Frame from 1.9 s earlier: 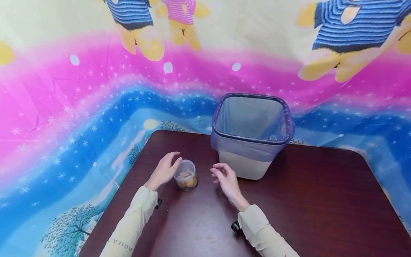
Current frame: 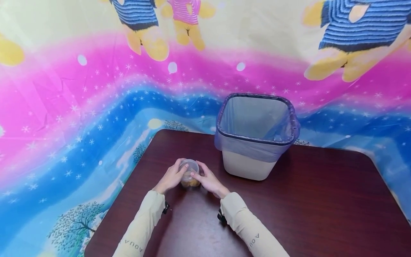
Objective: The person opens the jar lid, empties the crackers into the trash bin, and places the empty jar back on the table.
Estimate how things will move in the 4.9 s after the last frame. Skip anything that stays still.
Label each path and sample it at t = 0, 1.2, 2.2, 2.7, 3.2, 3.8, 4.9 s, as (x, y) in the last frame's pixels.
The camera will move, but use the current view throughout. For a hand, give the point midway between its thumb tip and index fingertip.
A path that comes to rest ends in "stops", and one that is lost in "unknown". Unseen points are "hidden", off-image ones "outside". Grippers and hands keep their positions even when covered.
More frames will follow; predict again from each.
clear plastic cracker jar: (189, 176) (192, 176) (199, 180) (201, 181) (204, 183) (208, 185) (215, 188)
round translucent jar lid: (189, 169) (191, 170) (198, 173) (200, 174) (203, 176) (208, 179) (215, 181)
left hand: (189, 163) (192, 164) (196, 168) (199, 169) (201, 171) (206, 174) (212, 176)
right hand: (195, 168) (198, 169) (206, 171) (208, 172) (211, 175) (216, 177) (224, 179)

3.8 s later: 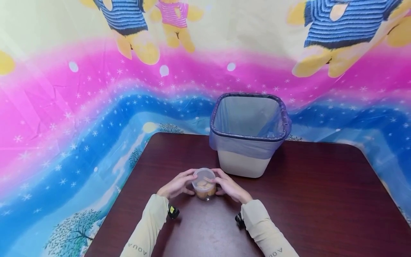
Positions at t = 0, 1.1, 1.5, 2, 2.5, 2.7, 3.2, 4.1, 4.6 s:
clear plastic cracker jar: (204, 185) (211, 187) (213, 188) (216, 189) (220, 190) (222, 190) (227, 191) (237, 195) (236, 196)
round translucent jar lid: (204, 178) (211, 181) (213, 181) (216, 182) (220, 183) (222, 184) (227, 186) (238, 189) (237, 189)
left hand: (202, 174) (208, 176) (210, 177) (212, 179) (216, 180) (218, 180) (223, 181) (233, 185) (233, 185)
right hand: (212, 177) (220, 178) (222, 179) (225, 180) (228, 181) (231, 182) (236, 183) (247, 186) (247, 186)

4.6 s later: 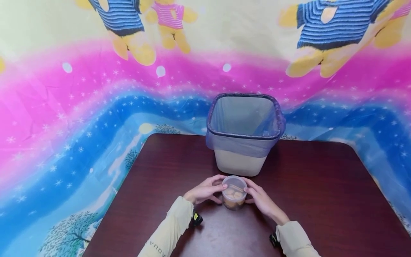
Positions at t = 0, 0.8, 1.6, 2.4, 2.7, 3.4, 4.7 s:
round translucent jar lid: (234, 188) (239, 191) stops
left hand: (231, 184) (236, 188) (240, 186) (244, 194) stops
right hand: (244, 184) (249, 188) (249, 192) (243, 197) stops

